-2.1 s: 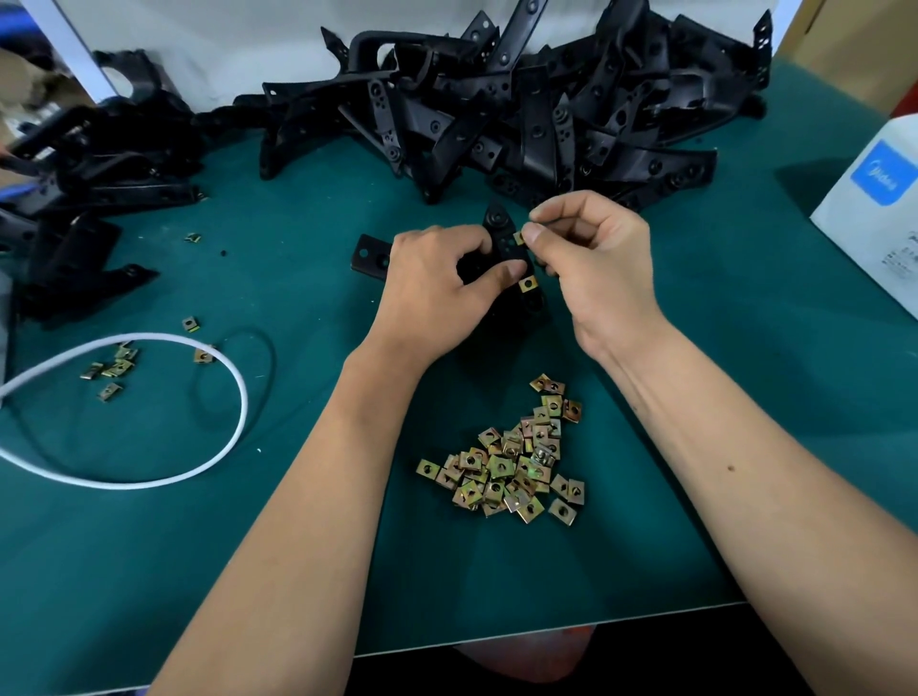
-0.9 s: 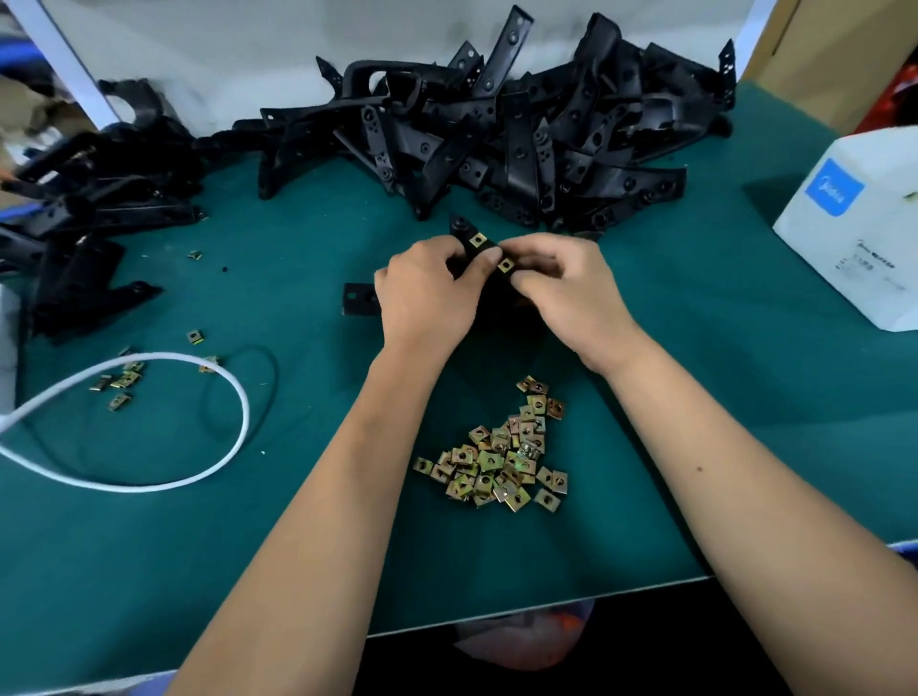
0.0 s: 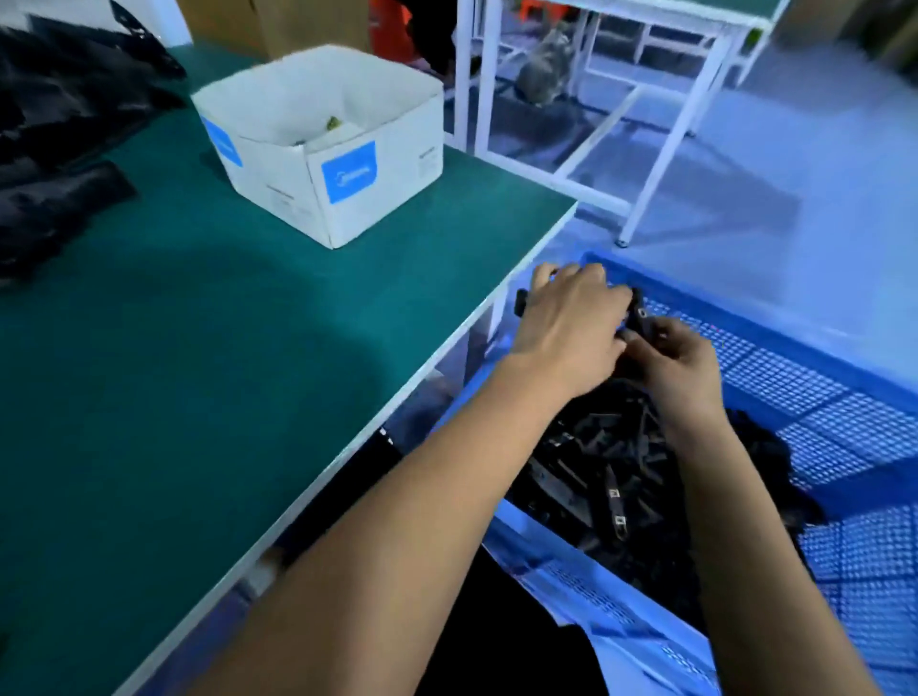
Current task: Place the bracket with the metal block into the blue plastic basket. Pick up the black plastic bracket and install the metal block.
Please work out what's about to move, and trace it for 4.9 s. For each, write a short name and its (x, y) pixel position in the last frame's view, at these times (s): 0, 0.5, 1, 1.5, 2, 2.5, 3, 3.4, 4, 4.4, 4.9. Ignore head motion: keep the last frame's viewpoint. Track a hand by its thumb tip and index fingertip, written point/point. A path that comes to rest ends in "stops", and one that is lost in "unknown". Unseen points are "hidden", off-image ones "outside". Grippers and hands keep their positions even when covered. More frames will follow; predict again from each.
black plastic bracket: (620, 319) (602, 390) hidden hidden hidden hidden hidden hidden hidden hidden hidden
left hand: (620, 330)/(620, 308) (561, 413)/(568, 400) (353, 228)/(368, 196) outside outside outside outside outside outside outside outside
right hand: (619, 336)/(620, 338) (607, 414)/(625, 413) (366, 243)/(357, 235) outside outside outside outside outside outside outside outside

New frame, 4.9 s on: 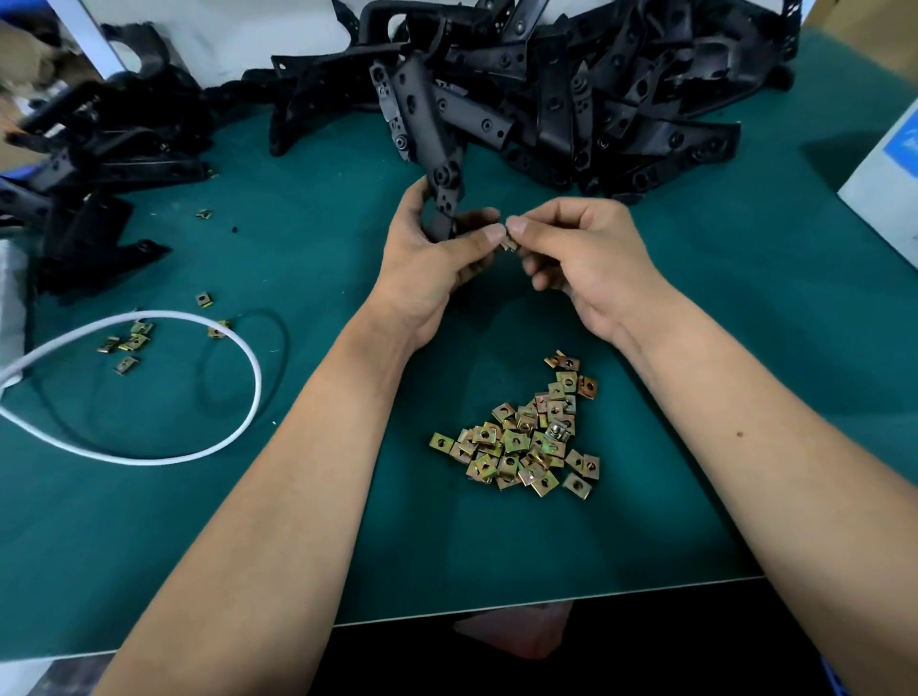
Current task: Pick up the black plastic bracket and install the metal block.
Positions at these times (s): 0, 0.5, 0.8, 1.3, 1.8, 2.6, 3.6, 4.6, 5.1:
black plastic bracket: (438, 179) (438, 178) (431, 188) (409, 188) (417, 211) (417, 217) (433, 214) (428, 209) (413, 196)
brass metal clip: (511, 240) (511, 244) (512, 238) (515, 226) (488, 230) (483, 232) (485, 239) (476, 241) (466, 231)
brass metal clip: (508, 245) (504, 247) (493, 245) (448, 256) (495, 283) stops
left hand: (495, 237)/(463, 201) (494, 251)/(462, 201) (485, 246)/(439, 196) (460, 189)/(429, 202) (449, 171)/(457, 220) (445, 173)/(462, 207) (468, 178)/(465, 216) (449, 189)/(455, 215) (429, 178)/(428, 199)
right hand: (507, 229)/(515, 237) (533, 225)/(524, 230) (516, 229)/(513, 244) (518, 234)/(514, 214) (495, 236)/(498, 208) (489, 239)/(509, 220) (489, 243)/(509, 227) (481, 246)/(506, 229) (495, 227)/(505, 227)

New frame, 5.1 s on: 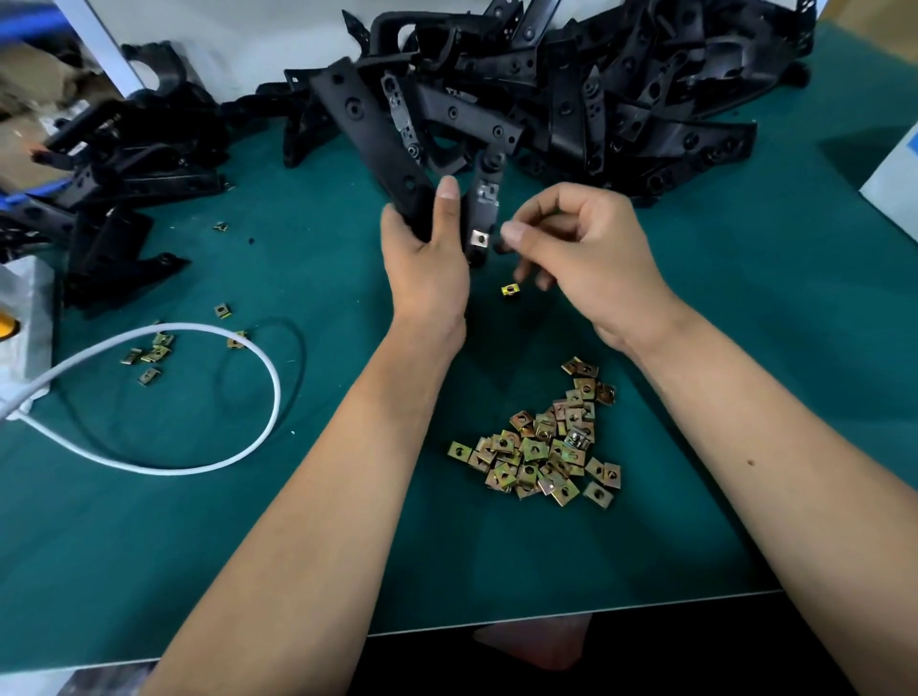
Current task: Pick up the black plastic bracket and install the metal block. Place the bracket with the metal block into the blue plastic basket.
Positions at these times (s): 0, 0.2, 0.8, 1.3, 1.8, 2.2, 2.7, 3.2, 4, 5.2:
black plastic bracket: (427, 205) (389, 210) (426, 218) (434, 221) (435, 220) (439, 219) (439, 221) (446, 226) (456, 227) (432, 226)
brass metal clip: (479, 238) (438, 244) (458, 254) (464, 258) (465, 259) (470, 261) (470, 260) (470, 268) (484, 270) (459, 271)
brass metal clip: (511, 290) (507, 290) (515, 246) (505, 225) (514, 221) (512, 228) (510, 226) (508, 236) (507, 231) (488, 236)
left hand: (443, 187)/(441, 207) (399, 193)/(394, 215) (440, 212)/(438, 220) (448, 215)/(450, 222) (450, 214)/(452, 221) (455, 215)/(459, 221) (453, 214)/(457, 224) (463, 222)/(461, 231) (473, 225)/(467, 236) (448, 225)/(441, 238)
right hand: (510, 234)/(519, 234) (505, 278)/(513, 273) (517, 233)/(524, 242) (515, 237)/(507, 230) (515, 232)/(512, 254) (511, 231)/(511, 258) (509, 230)/(507, 257) (504, 240)/(509, 267) (509, 235)/(522, 260) (525, 231)/(518, 242)

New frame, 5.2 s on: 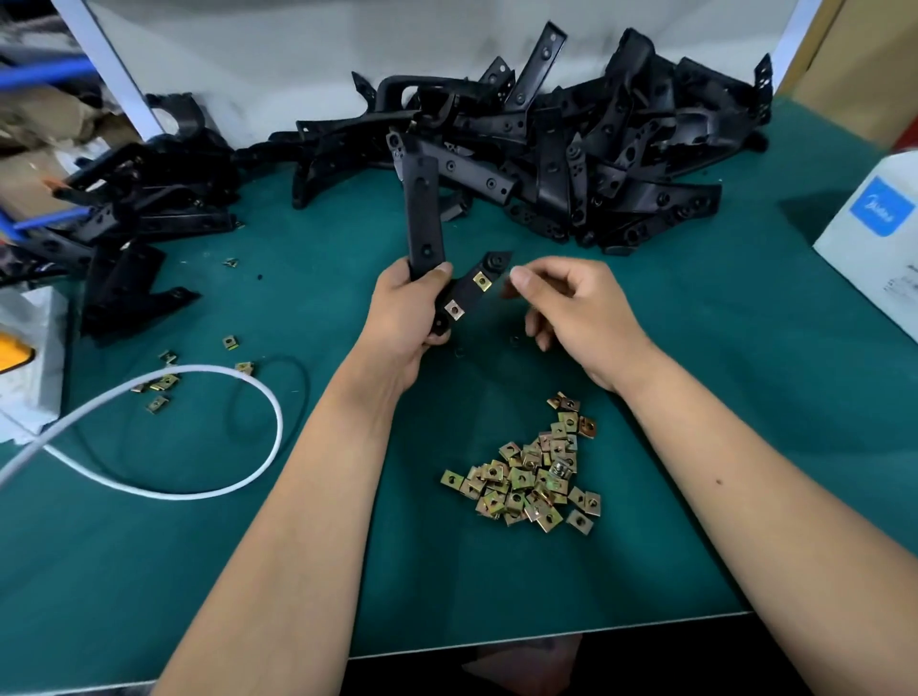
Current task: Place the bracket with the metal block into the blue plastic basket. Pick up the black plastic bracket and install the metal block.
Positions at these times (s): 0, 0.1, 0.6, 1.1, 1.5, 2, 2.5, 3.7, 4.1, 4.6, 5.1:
black plastic bracket: (430, 270) (436, 275) (721, 276) outside outside outside hidden hidden hidden hidden hidden
black plastic bracket: hidden hidden hidden hidden hidden hidden hidden (428, 234) (459, 255) (432, 278) (449, 245)
black plastic bracket: hidden hidden hidden hidden hidden hidden hidden (492, 214) (510, 219) (473, 194) (487, 221)
brass metal clip: (455, 310) (458, 316) (687, 301) outside outside hidden hidden hidden hidden hidden hidden
brass metal clip: (482, 281) (487, 290) (739, 312) hidden hidden hidden hidden hidden hidden hidden hidden
left hand: (446, 268)/(439, 280) (450, 274)/(441, 284) (702, 250)/(694, 260) outside outside outside (732, 250)/(734, 238) (384, 241)/(379, 249) (430, 242)/(412, 235) (333, 262)/(332, 242) (468, 245)/(462, 244)
right hand: (515, 277)/(509, 286) (510, 295)/(509, 257) (737, 323)/(751, 300) outside outside outside (724, 305)/(720, 304) (416, 287)/(453, 263) (462, 291)/(481, 278) (466, 236)/(488, 205) (489, 225)/(481, 228)

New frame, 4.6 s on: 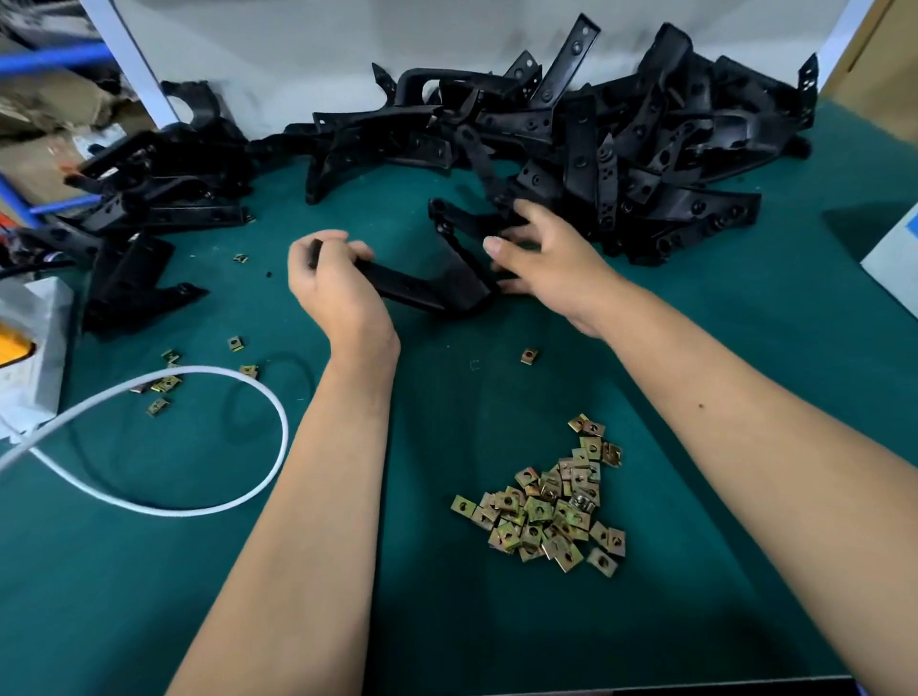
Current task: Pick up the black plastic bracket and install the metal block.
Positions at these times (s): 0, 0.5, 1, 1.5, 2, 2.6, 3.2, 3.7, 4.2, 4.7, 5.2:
black plastic bracket: (448, 284) (468, 251) (412, 258) (442, 271) (423, 276) (422, 277) (437, 280) (440, 278) (421, 281) stops
black plastic bracket: (499, 201) (516, 233) (541, 280) stops
brass metal clip: (529, 356) (529, 356) (523, 361) (518, 309) (489, 307) (491, 303) (488, 315) (492, 321) (476, 309) stops
brass metal clip: hidden (576, 424) (576, 424) (576, 424) (576, 424) (576, 424) (576, 424) (576, 424) (578, 427) (540, 352) (525, 304)
left hand: (345, 265)/(344, 244) (487, 252)/(482, 250) (421, 239)/(427, 244) (465, 248)/(465, 255) (445, 234)/(431, 277) (444, 236)/(427, 282) (455, 239)/(444, 273) (441, 237)/(437, 268) (425, 242)/(414, 289) (438, 243)/(418, 289) (439, 242)/(427, 283)
right hand: (485, 241)/(510, 209) (512, 232)/(502, 234) (518, 370)/(518, 359) (518, 313)/(532, 276) (496, 321)/(494, 303) (498, 309)/(506, 287) (494, 323)/(501, 295) (492, 326)/(502, 282) (562, 434)/(568, 410) (529, 336)/(542, 342) (534, 302)/(519, 292)

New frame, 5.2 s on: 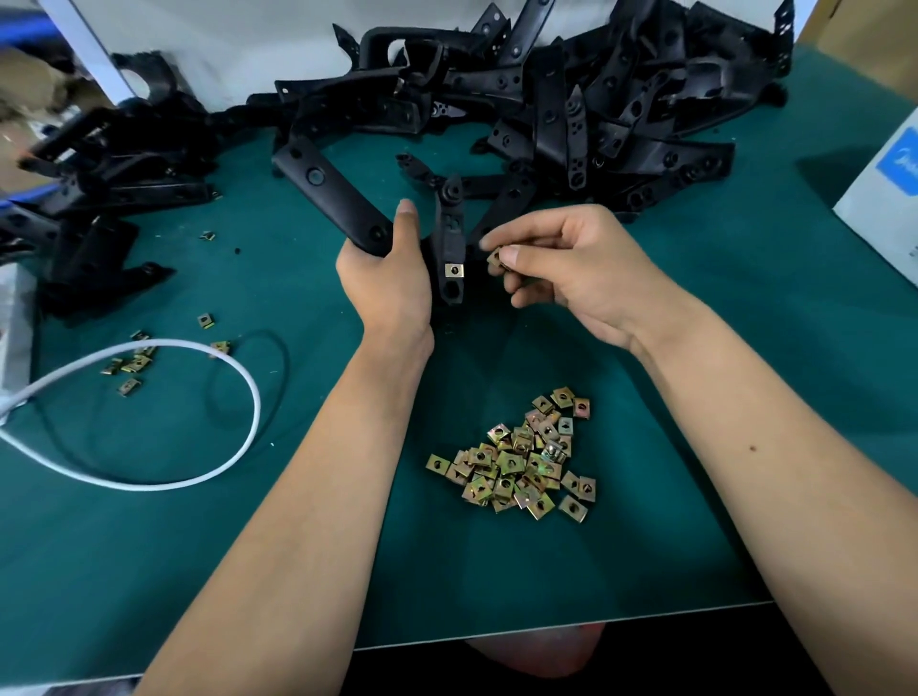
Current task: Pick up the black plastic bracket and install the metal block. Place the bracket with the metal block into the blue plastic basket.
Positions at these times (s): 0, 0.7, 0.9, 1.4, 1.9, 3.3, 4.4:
black plastic bracket: (396, 244) (418, 241) (418, 241) (423, 242) (420, 243) (393, 244) (443, 223)
brass metal clip: (453, 270) (470, 278) (468, 277) (472, 282) (470, 278) (448, 271) (509, 268)
brass metal clip: (495, 263) (491, 227) (490, 230) (487, 235) (490, 230) (447, 220) (513, 214)
left hand: (404, 204)/(395, 246) (430, 200)/(417, 243) (430, 203)/(417, 243) (440, 201)/(430, 237) (433, 203)/(424, 240) (402, 207)/(397, 244) (445, 181)/(448, 230)
right hand: (503, 260)/(488, 250) (500, 234)/(493, 226) (498, 238)/(491, 225) (494, 242)/(498, 222) (499, 238)/(508, 218) (460, 276)/(458, 280) (554, 192)/(521, 238)

